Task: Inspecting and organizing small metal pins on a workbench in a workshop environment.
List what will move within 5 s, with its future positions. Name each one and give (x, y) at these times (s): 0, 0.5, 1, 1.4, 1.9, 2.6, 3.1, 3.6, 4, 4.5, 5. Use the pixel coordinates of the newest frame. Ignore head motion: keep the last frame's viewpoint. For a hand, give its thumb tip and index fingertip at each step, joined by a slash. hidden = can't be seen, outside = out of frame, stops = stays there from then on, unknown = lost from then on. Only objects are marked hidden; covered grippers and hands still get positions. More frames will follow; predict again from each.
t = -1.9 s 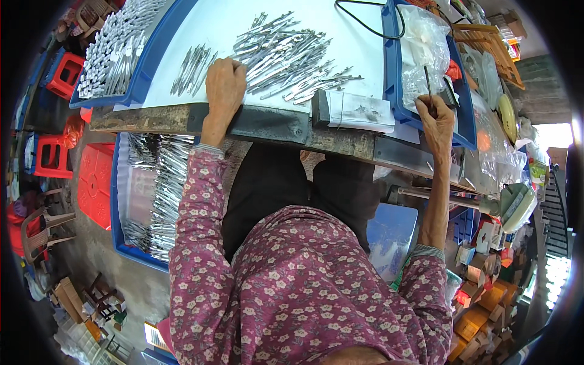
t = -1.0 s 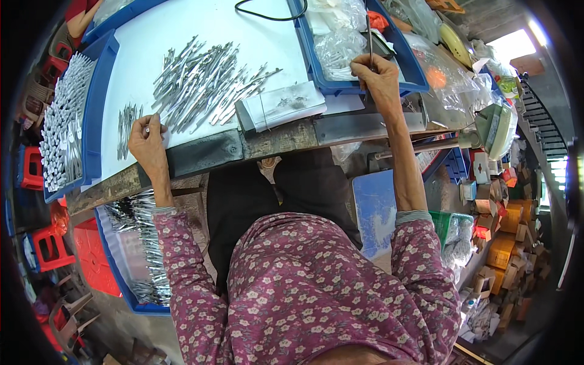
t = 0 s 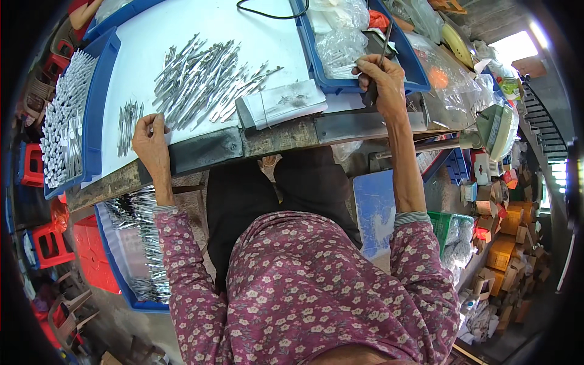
black-handled screwdriver: (381, 63) (372, 64) (367, 70) (336, 76) (283, 107) (296, 145) (299, 148) (300, 150) (296, 144) (298, 122) (291, 113)
slim metal pin: hidden hidden hidden hidden (244, 122) (263, 129) (260, 132) (258, 134) (258, 130) (259, 120) (266, 112)
small white plastic sleeve: hidden hidden (332, 77) (303, 86) (254, 119) (264, 123) (265, 128) (266, 134) (265, 131) (267, 120) (279, 111)
left hand: (160, 115)/(160, 118) (163, 114)/(161, 114) (153, 124)/(150, 123) (182, 118)/(184, 113) (250, 124)/(251, 116) (258, 131)/(261, 120) (255, 134)/(259, 119) (257, 137)/(259, 122) (256, 132)/(263, 118) (253, 122)/(262, 111) (261, 115)/(261, 110)
right hand: (361, 62)/(359, 63) (353, 70)/(351, 67) (348, 75)/(343, 71) (315, 84)/(310, 79) (275, 122)/(271, 115) (296, 136)/(275, 125) (298, 139)/(279, 128) (295, 144)/(278, 135) (297, 141)/(278, 133) (297, 125)/(277, 120) (301, 111)/(288, 104)

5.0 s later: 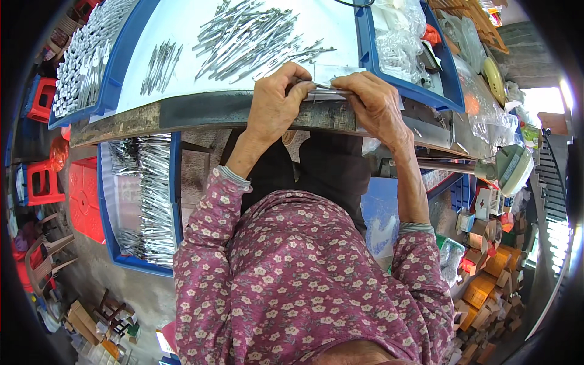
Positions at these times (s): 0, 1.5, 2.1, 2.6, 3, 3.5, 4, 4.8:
black-handled screwdriver: (339, 93) (365, 60) (365, 61) (363, 63) (437, 71) (413, 68) (388, 65) (379, 109)
left hand: (309, 87)/(310, 82) (305, 90)/(304, 85) (307, 91)/(305, 86) (307, 90)/(304, 89) (307, 91)/(303, 90) (305, 91)/(302, 88) (306, 90)/(303, 89) (321, 84)/(317, 80)
right hand: (349, 95)/(339, 84) (341, 67)/(337, 52) (339, 69)/(350, 63) (331, 70)/(342, 66) (391, 53)/(398, 50) (375, 62)/(381, 63) (347, 64)/(357, 62) (350, 108)/(355, 102)

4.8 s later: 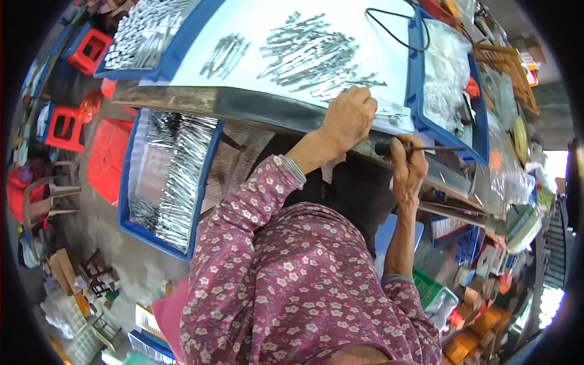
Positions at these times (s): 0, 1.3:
black-handled screwdriver: (417, 149) (386, 157)
left hand: (372, 114)/(370, 110) (222, 61)/(217, 59)
right hand: (393, 142)/(398, 138) (361, 159)/(368, 155)

